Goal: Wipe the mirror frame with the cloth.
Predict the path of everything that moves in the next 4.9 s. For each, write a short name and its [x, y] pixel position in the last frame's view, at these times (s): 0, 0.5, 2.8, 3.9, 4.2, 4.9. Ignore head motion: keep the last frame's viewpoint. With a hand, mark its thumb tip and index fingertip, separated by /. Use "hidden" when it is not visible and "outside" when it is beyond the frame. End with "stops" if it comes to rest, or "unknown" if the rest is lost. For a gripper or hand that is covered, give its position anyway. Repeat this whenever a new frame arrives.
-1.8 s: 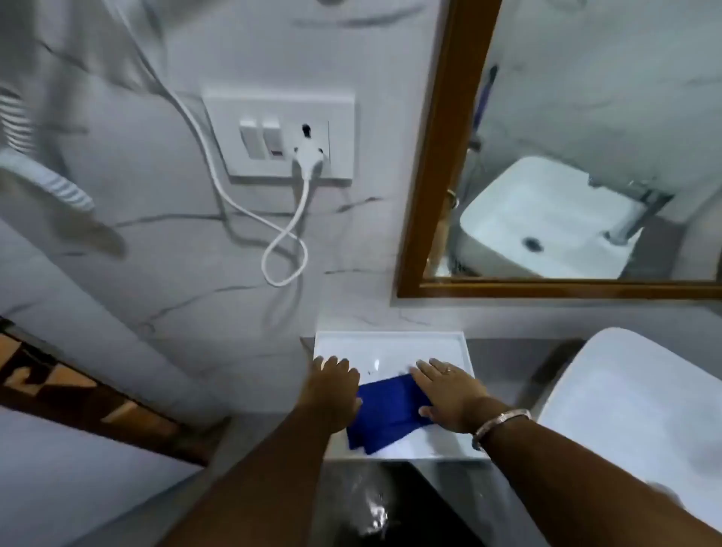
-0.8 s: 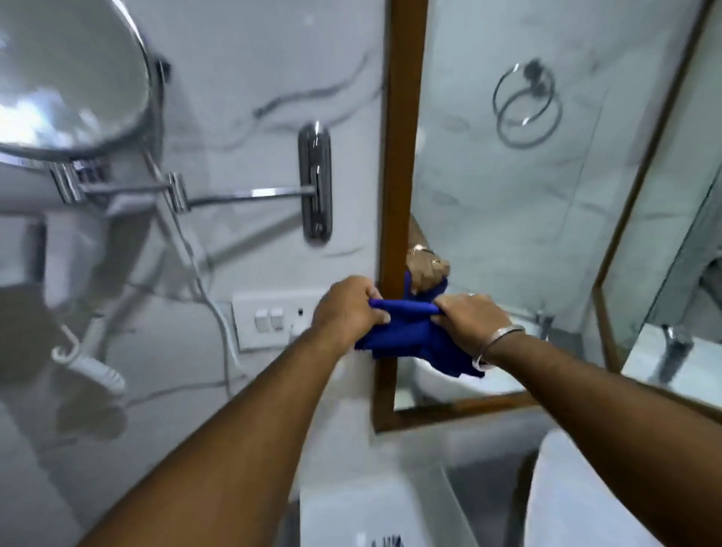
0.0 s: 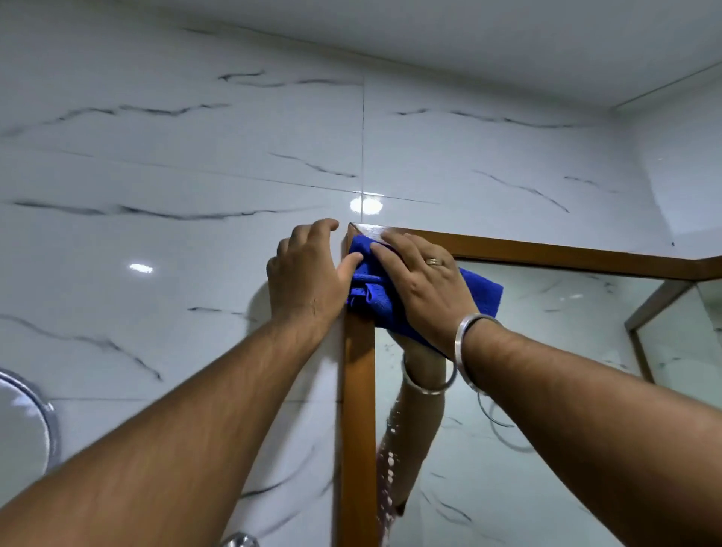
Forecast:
blue cloth: [386, 291] [364, 284] outside [411, 500] outside outside
left hand: [356, 255]/[333, 226] [332, 371]/[323, 322] [324, 429]/[316, 364] [322, 472]/[313, 409] [317, 482]/[315, 420] outside
right hand: [393, 282]/[381, 239] [378, 301]/[379, 251] outside [427, 498]/[410, 439] outside outside/[400, 546]

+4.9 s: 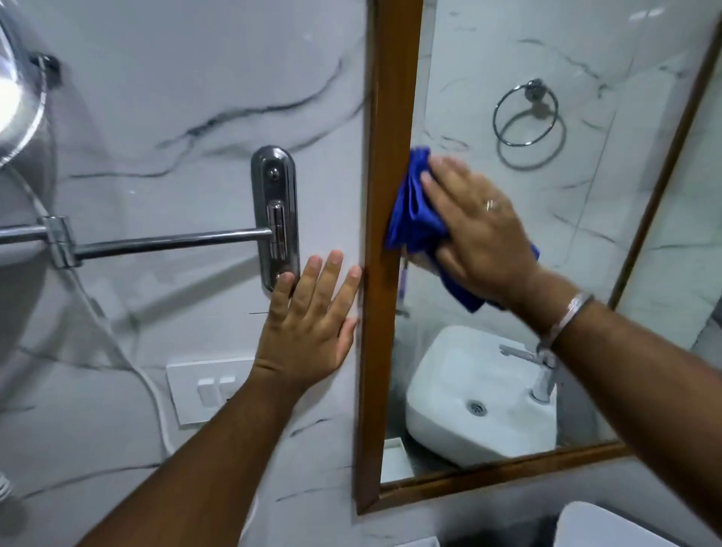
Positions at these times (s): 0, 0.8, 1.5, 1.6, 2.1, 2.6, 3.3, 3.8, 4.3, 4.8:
blue cloth: [426, 220] [450, 317] [403, 452] [396, 473] [430, 470] [384, 473] [488, 451] [551, 440] [485, 452] [431, 339]
left hand: [351, 307]/[350, 259] [351, 311]/[349, 260] [351, 309]/[351, 262] [351, 309]/[351, 261] [348, 303]/[346, 255] [352, 302]/[345, 257] [340, 326]/[338, 273] [330, 327]/[325, 275] [337, 325]/[337, 274] [341, 327]/[346, 276]
right hand: [431, 227]/[429, 168] [463, 334]/[469, 292] [401, 461]/[391, 425] [383, 481]/[392, 449] [444, 445]/[447, 444] [407, 447]/[414, 448] [518, 440]/[526, 446] [587, 421]/[588, 432] [501, 435]/[516, 438] [433, 354]/[456, 304]

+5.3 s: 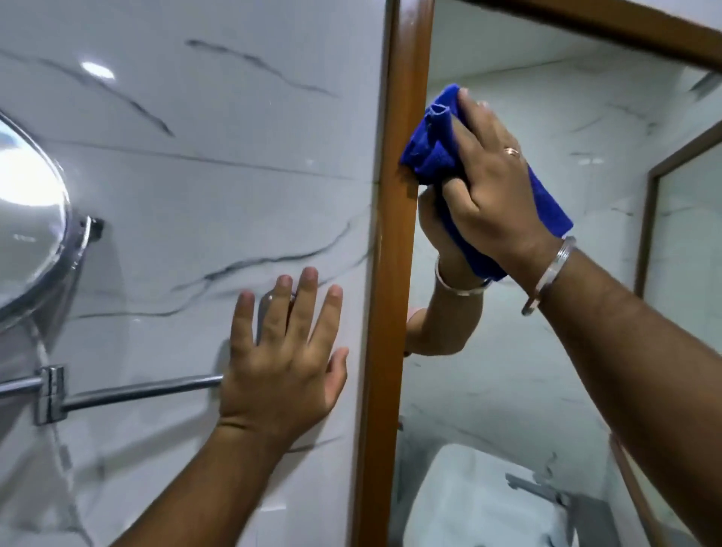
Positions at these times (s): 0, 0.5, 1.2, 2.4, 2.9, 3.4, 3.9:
blue cloth: [457, 169] outside outside [433, 367] outside outside outside
left hand: [331, 339]/[321, 279] [327, 338]/[318, 280] [338, 446]/[340, 391] [343, 444]/[347, 391] [342, 446]/[344, 391] outside/[348, 515] outside
right hand: [448, 173]/[447, 105] outside outside [422, 378]/[419, 321] outside outside outside

